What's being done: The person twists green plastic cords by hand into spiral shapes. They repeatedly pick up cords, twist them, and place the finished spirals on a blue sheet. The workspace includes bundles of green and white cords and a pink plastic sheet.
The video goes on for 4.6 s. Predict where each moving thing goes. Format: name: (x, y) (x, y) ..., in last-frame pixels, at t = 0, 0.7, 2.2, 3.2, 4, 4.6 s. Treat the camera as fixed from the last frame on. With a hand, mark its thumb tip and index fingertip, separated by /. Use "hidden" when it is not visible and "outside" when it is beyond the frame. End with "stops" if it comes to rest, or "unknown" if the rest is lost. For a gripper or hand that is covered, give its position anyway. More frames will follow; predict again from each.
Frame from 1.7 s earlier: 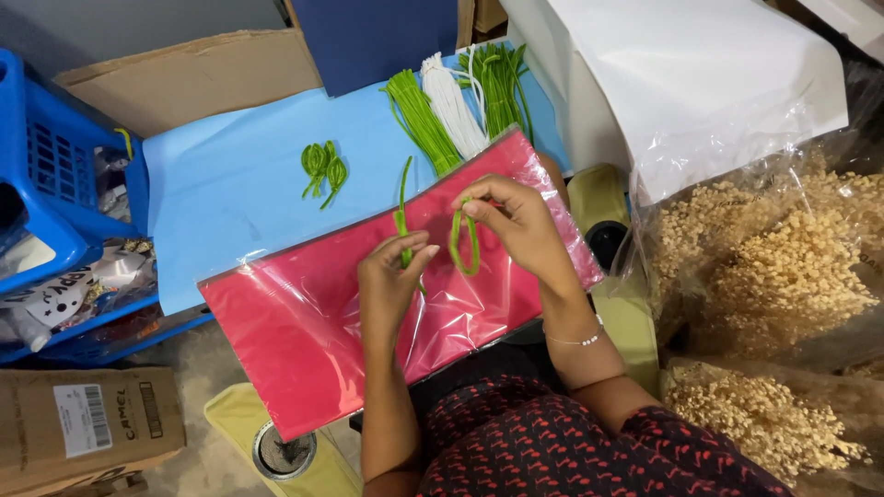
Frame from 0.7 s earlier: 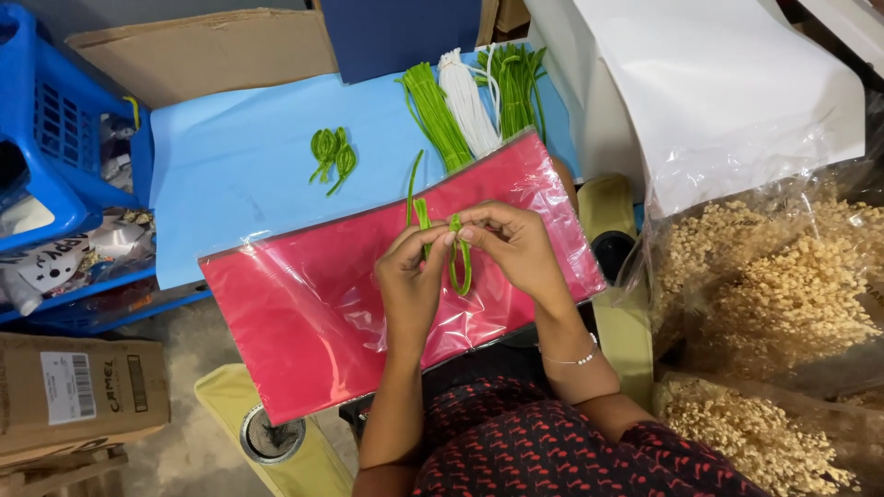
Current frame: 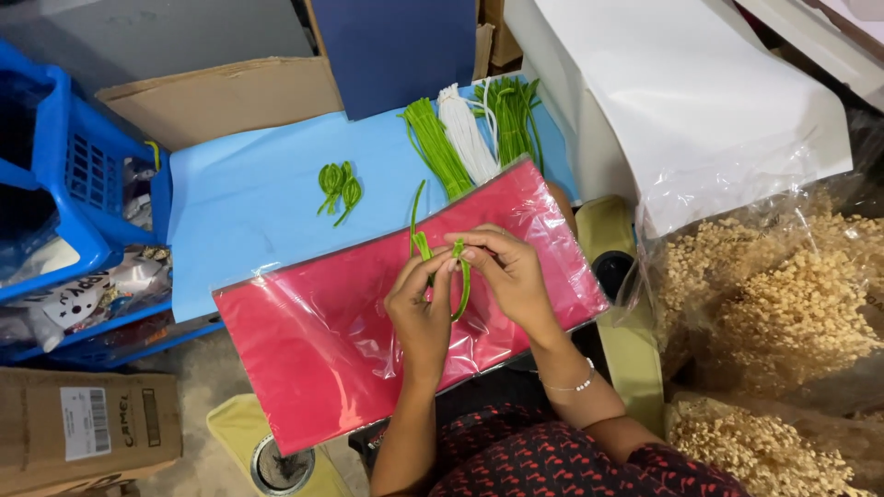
folded green pipe cleaner: (421, 246) (425, 248) (404, 215) (372, 217) stops
looped green pipe cleaner: (461, 280) (462, 279) (439, 253) (422, 254) (432, 258) (435, 265)
left hand: (451, 264)/(456, 251) (454, 260)/(457, 248) (423, 225)/(437, 220) (393, 228)/(407, 226) (390, 234)/(402, 229) (392, 236)/(405, 233)
right hand: (463, 249)/(450, 237) (458, 247)/(449, 234) (453, 269)/(450, 260) (446, 284)/(449, 279) (466, 287)/(471, 277) (466, 289)/(468, 261)

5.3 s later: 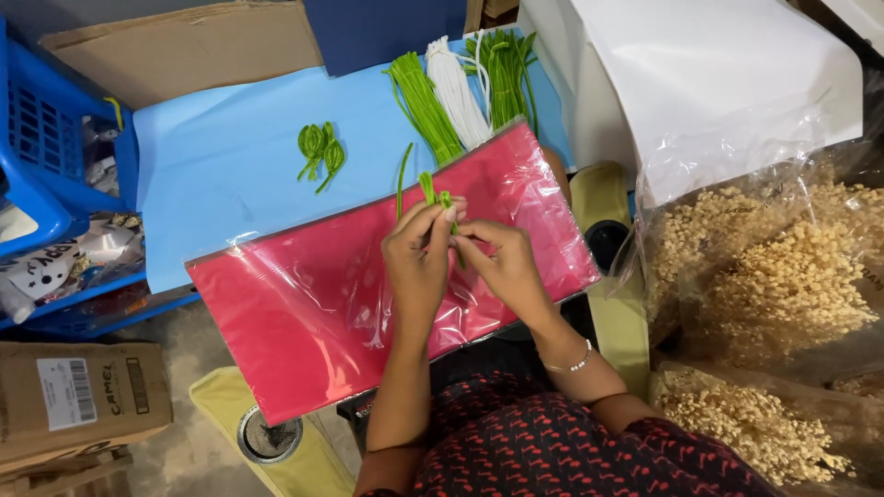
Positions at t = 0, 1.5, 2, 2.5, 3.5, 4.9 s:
folded green pipe cleaner: (428, 192) (377, 190) (403, 189) (416, 195) (430, 202) (440, 200)
looped green pipe cleaner: (450, 218) (417, 237) (437, 247) (444, 257) (450, 226) (455, 216)
left hand: (451, 207)/(462, 207) (398, 204)/(411, 202) (423, 208)/(436, 205) (433, 212)/(445, 210) (451, 221)/(466, 223) (469, 221)/(475, 222)
right hand: (448, 243)/(443, 236) (435, 271)/(424, 275) (453, 256)/(437, 257) (453, 265)/(436, 263) (456, 248)/(461, 235) (466, 242)/(472, 235)

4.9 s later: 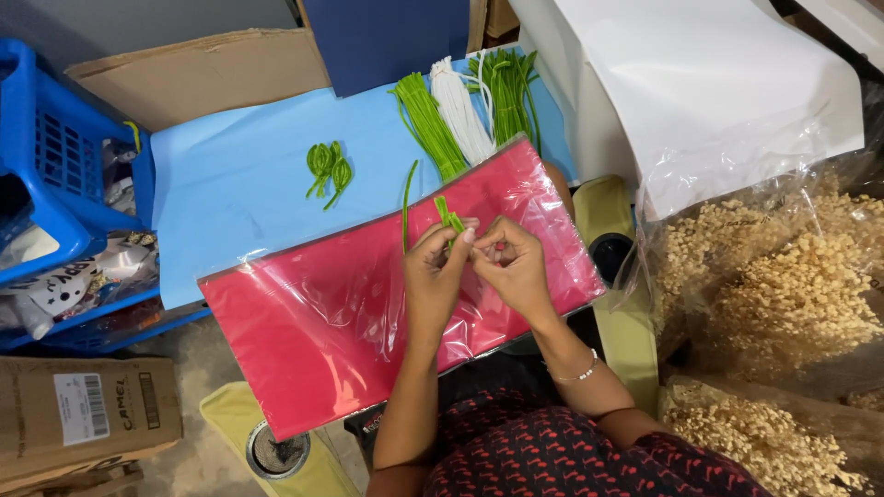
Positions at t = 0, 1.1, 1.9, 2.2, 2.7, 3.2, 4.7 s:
folded green pipe cleaner: (443, 214) (440, 224) (475, 233) (450, 220) (454, 222) (453, 226) (429, 223)
looped green pipe cleaner: (459, 229) (461, 240) (487, 255) (469, 244) (472, 244) (473, 247) (472, 231)
left hand: (472, 234)/(478, 236) (467, 239)/(473, 241) (493, 256)/(499, 260) (476, 240)/(483, 247) (479, 243)/(482, 248) (475, 247)/(481, 249) (452, 229)/(460, 212)
right hand: (470, 255)/(476, 247) (468, 258)/(468, 236) (489, 247)/(486, 236) (475, 271)/(470, 253) (470, 268)/(472, 261) (472, 267)/(473, 263) (476, 236)/(476, 218)

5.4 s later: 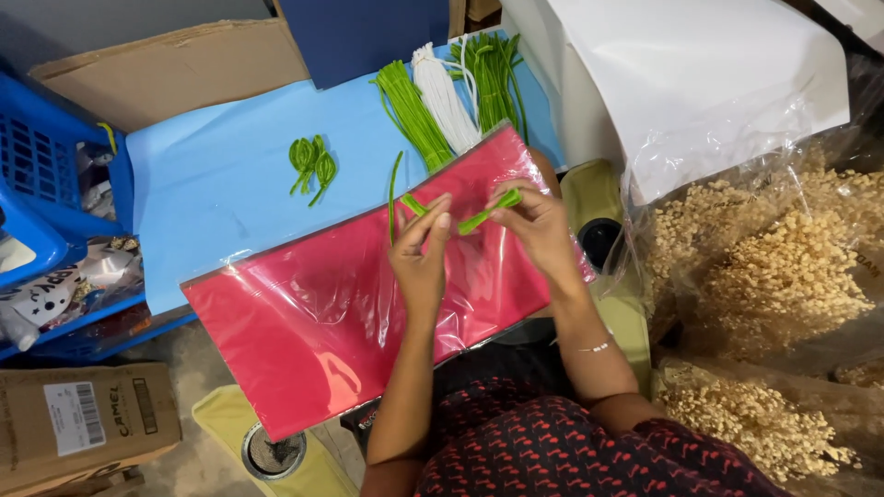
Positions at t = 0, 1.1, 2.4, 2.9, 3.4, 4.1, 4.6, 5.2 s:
folded green pipe cleaner: (417, 208) (463, 228) (454, 238) (454, 240) (459, 248) (460, 243) (456, 241) (457, 248)
looped green pipe cleaner: (488, 211) (475, 226) (463, 243) (463, 242) (468, 249) (469, 252) (467, 240) (467, 255)
left hand: (450, 219)/(447, 201) (472, 260)/(490, 248) (478, 269)/(490, 258) (476, 267)/(489, 255) (482, 271)/(491, 260) (476, 269)/(489, 255) (470, 255)/(480, 253) (480, 271)/(493, 259)
right hand: (487, 210)/(488, 203) (471, 238)/(483, 232) (462, 233)/(456, 214) (462, 237)/(454, 218) (468, 235)/(455, 232) (462, 242)/(456, 226) (460, 247)/(457, 227) (466, 246)/(462, 231)

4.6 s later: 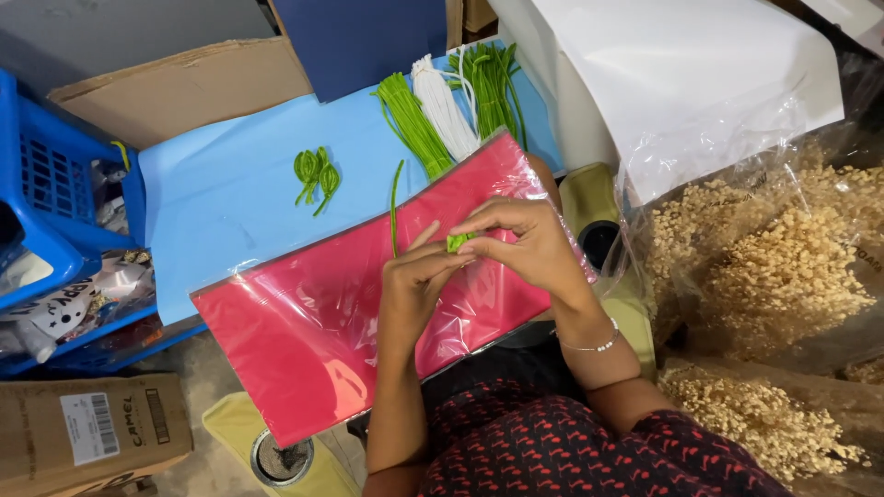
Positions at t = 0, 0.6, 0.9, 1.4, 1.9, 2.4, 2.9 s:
folded green pipe cleaner: (453, 244) (454, 251) (453, 245) (457, 250) (348, 237) (388, 241) (366, 226)
looped green pipe cleaner: (464, 243) (463, 258) (463, 251) (466, 258) (358, 240) (397, 251) (375, 234)
long green pipe cleaner: (394, 229) (394, 229) (394, 229) (394, 229) (394, 229) (417, 245) (380, 252)
left hand: (467, 258)/(476, 256) (476, 273)/(489, 261) (478, 273)/(491, 262) (475, 273)/(490, 265) (373, 253)/(374, 235) (404, 246)/(413, 248) (379, 239)/(385, 232)
right hand: (457, 251)/(454, 230) (462, 249)/(458, 234) (458, 247)/(459, 230) (456, 251)/(451, 230) (420, 252)/(397, 254) (431, 253)/(409, 249) (426, 301)/(417, 303)

